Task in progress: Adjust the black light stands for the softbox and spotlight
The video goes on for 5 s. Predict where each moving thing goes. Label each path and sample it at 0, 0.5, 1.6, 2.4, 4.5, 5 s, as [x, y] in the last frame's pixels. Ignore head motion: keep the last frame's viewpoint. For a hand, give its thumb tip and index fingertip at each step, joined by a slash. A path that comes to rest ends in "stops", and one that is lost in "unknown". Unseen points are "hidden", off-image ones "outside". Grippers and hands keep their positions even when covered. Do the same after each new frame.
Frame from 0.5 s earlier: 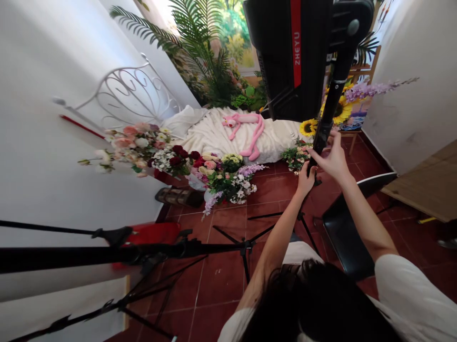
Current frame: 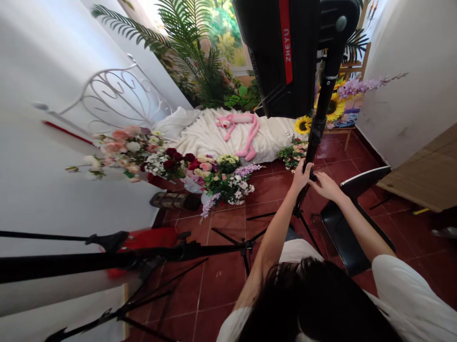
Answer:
black light stand with spotlight: [317, 128] [317, 130] [318, 129] [317, 130] [299, 182] [299, 182]
black softbox light stand: [143, 256] [143, 256] [143, 256] [143, 256] [120, 251] [118, 250]
left hand: [311, 162]/[313, 164] [311, 162]/[312, 162] [311, 162]/[312, 164] [310, 162]/[312, 163] [162, 261]/[177, 239] [169, 254]/[178, 239]
right hand: [306, 182]/[314, 185] [314, 172]/[317, 190] [307, 179]/[319, 186] [306, 173]/[318, 184] [252, 213]/[266, 215] [191, 229]/[212, 230]

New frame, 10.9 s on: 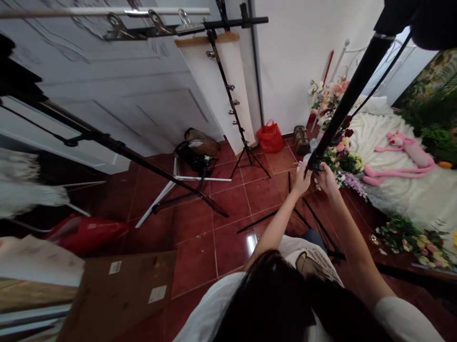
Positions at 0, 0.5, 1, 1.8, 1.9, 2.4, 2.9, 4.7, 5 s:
black softbox light stand: [321, 149] [322, 149] [322, 149] [326, 145] [326, 143] [331, 130] [325, 139] stops
left hand: [311, 168]/[315, 167] [311, 168]/[315, 167] [312, 168]/[315, 168] [310, 167]/[314, 165] [310, 167]/[314, 164] [316, 155]/[318, 170] stops

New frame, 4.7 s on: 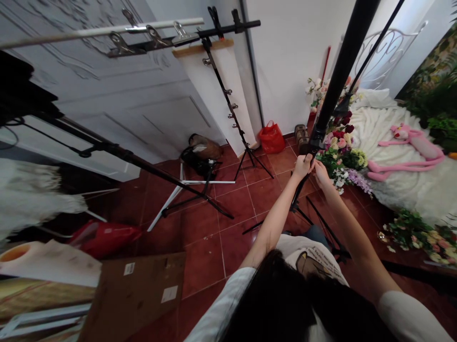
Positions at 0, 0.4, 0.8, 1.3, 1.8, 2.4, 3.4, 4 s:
black softbox light stand: [317, 136] [318, 137] [318, 136] [319, 136] [318, 136] [318, 138] [317, 138] [310, 145]
left hand: [308, 153]/[311, 169] [309, 153]/[311, 169] [308, 153]/[311, 170] [309, 153]/[311, 170] [309, 153]/[311, 170] [310, 154]/[311, 169] [310, 152]/[316, 164] [356, 208]/[356, 205]
right hand: [310, 158]/[311, 162] [316, 162]/[314, 166] [311, 159]/[314, 159] [314, 162]/[317, 163] [309, 162]/[315, 162] [318, 164]/[312, 167] [327, 168]/[327, 174] [409, 262]/[408, 265]

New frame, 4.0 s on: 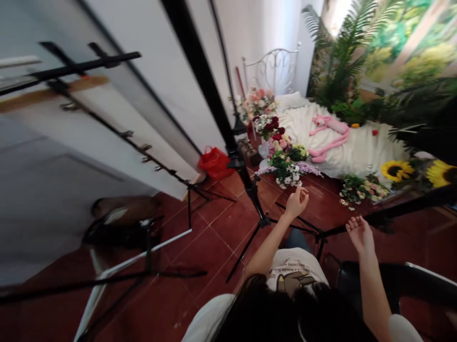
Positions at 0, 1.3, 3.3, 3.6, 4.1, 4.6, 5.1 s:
black light stand with spotlight: [396, 211] [426, 192] [410, 201] [410, 199] [408, 201] [401, 202] [401, 202]
left hand: [308, 196]/[307, 193] [407, 204]/[400, 216] [399, 212]/[394, 207] [398, 218]/[398, 205] [401, 219]/[398, 207] [394, 216]/[389, 211] [395, 216]/[389, 211]
right hand: [357, 216]/[358, 218] [390, 225]/[379, 232] unknown

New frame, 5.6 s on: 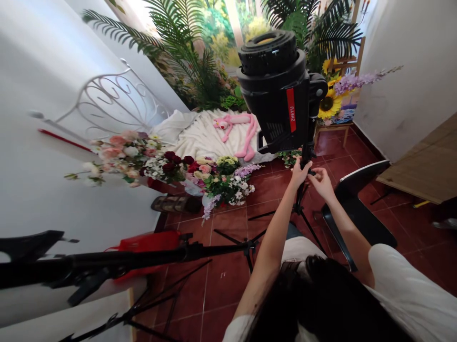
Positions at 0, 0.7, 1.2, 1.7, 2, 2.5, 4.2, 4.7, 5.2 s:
black softbox light stand: [146, 257] [146, 257] [146, 257] [146, 257] [146, 257] [146, 257] [124, 231] [121, 240] [125, 234]
left hand: [311, 162]/[307, 160] [311, 162]/[308, 160] [311, 162]/[307, 160] [311, 161]/[308, 160] [311, 161]/[308, 159] [296, 202]/[296, 203] [169, 254]/[176, 236] [167, 255]/[182, 238] [166, 256]/[185, 240]
right hand: [308, 175]/[314, 171] [312, 169]/[310, 179] [312, 176]/[315, 175] [308, 174]/[314, 177] [309, 168]/[316, 180] [308, 171]/[315, 182] [172, 236]/[191, 233] unknown

